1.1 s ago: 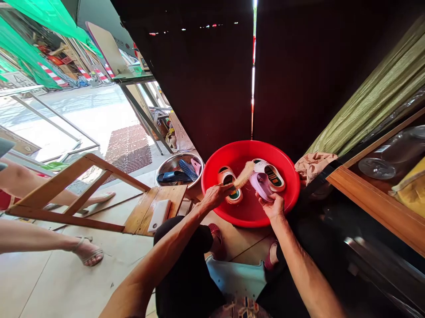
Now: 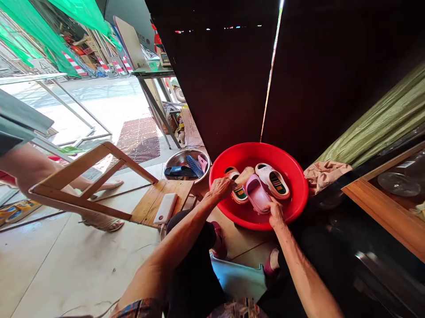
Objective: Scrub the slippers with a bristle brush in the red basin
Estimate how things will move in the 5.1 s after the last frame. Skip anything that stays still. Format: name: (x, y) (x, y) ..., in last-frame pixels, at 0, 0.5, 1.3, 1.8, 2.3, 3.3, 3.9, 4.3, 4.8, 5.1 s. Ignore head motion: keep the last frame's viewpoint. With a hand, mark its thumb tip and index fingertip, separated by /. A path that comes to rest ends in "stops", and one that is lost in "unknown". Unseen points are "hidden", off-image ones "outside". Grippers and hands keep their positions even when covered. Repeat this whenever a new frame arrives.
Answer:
bristle scrub brush: (242, 178) (250, 205) (254, 192) (256, 205) (257, 205) (253, 202) (257, 215) (255, 216) (247, 199) (247, 190)
left hand: (235, 186)/(233, 189) (237, 211)/(237, 214) (250, 197)/(249, 202) (250, 214)/(251, 219) (248, 224)/(248, 224) (250, 214)/(249, 218) (254, 236)/(253, 231) (251, 239)/(251, 232) (239, 218)/(241, 213) (241, 207)/(240, 207)
right hand: (266, 205)/(262, 193) (267, 203)/(269, 191) (265, 194)/(259, 196) (268, 194)/(262, 195) (268, 194)/(263, 195) (262, 196)/(259, 196) (266, 194)/(261, 196) (264, 197)/(261, 196) (258, 200)/(258, 197) unknown

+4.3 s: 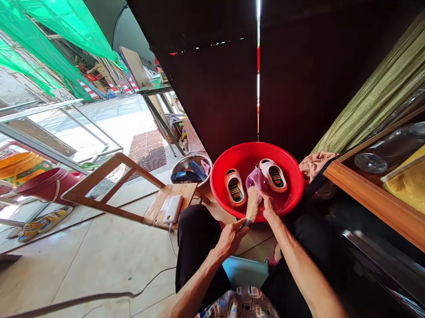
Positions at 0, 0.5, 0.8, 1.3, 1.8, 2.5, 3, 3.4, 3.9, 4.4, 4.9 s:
purple slipper: (256, 184) (250, 188) (253, 186) (257, 183) (259, 191) (257, 185) (256, 179) (262, 181) (262, 175) (267, 179) (266, 181)
bristle scrub brush: (251, 207) (243, 192) (243, 184) (238, 183) (243, 191) (240, 182) (239, 170) (254, 172) (247, 171) (258, 172) (259, 171)
left hand: (248, 227)/(249, 222) (237, 210)/(239, 206) (237, 200)/(238, 200) (230, 197)/(232, 196) (238, 198)/(238, 201) (237, 193)/(237, 195) (231, 177)/(231, 178) (241, 181)/(245, 181) (239, 181)/(241, 181) (245, 183)/(247, 179) (249, 181)/(251, 180)

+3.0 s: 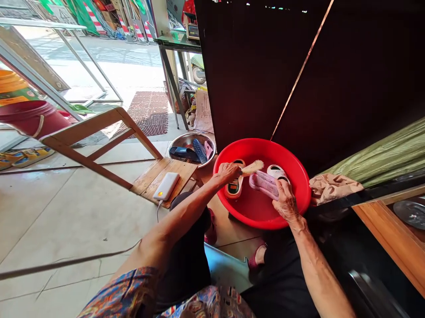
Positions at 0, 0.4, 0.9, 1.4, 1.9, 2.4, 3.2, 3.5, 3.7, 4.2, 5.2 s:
purple slipper: (264, 184) (270, 188) (273, 182) (276, 187) (274, 188) (276, 183) (280, 173) (282, 172) (285, 174) (282, 179) (272, 193)
bristle scrub brush: (249, 169) (265, 176) (259, 172) (272, 178) (272, 177) (246, 174) (250, 163) (251, 159) (252, 163) (271, 172) (252, 183)
left hand: (239, 173)/(237, 174) (249, 182)/(253, 182) (248, 180)/(248, 181) (256, 186)/(257, 181) (259, 184)/(259, 183) (242, 182)/(241, 184) (244, 174)/(243, 174) (245, 172)/(246, 169) (242, 175)/(242, 173) (256, 185)/(258, 183) (243, 185)/(238, 187)
right hand: (278, 198)/(274, 177) (277, 194)/(276, 176) (278, 191)/(285, 172) (274, 181)/(296, 169) (276, 182)/(286, 171) unknown

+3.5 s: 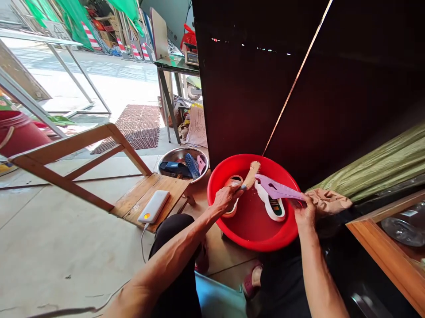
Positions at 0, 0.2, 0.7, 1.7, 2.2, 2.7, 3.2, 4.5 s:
purple slipper: (280, 190) (283, 192) (280, 198) (271, 213) (283, 207) (276, 212) (283, 207) (272, 222)
bristle scrub brush: (249, 178) (249, 181) (269, 191) (250, 202) (239, 204) (255, 177) (263, 164) (243, 195)
left hand: (243, 191)/(244, 188) (240, 194)/(240, 191) (255, 204)/(257, 202) (241, 204)/(236, 207) (237, 206)/(229, 204) (249, 190)/(244, 193) (262, 183)/(254, 182) (231, 204)/(231, 206)
right hand: (303, 195)/(305, 196) (299, 196)/(307, 191) (283, 201)/(292, 187) (280, 221)/(281, 197) (289, 207)/(299, 192) (283, 210)/(293, 197) (293, 206)/(302, 197) (274, 215)/(283, 204)

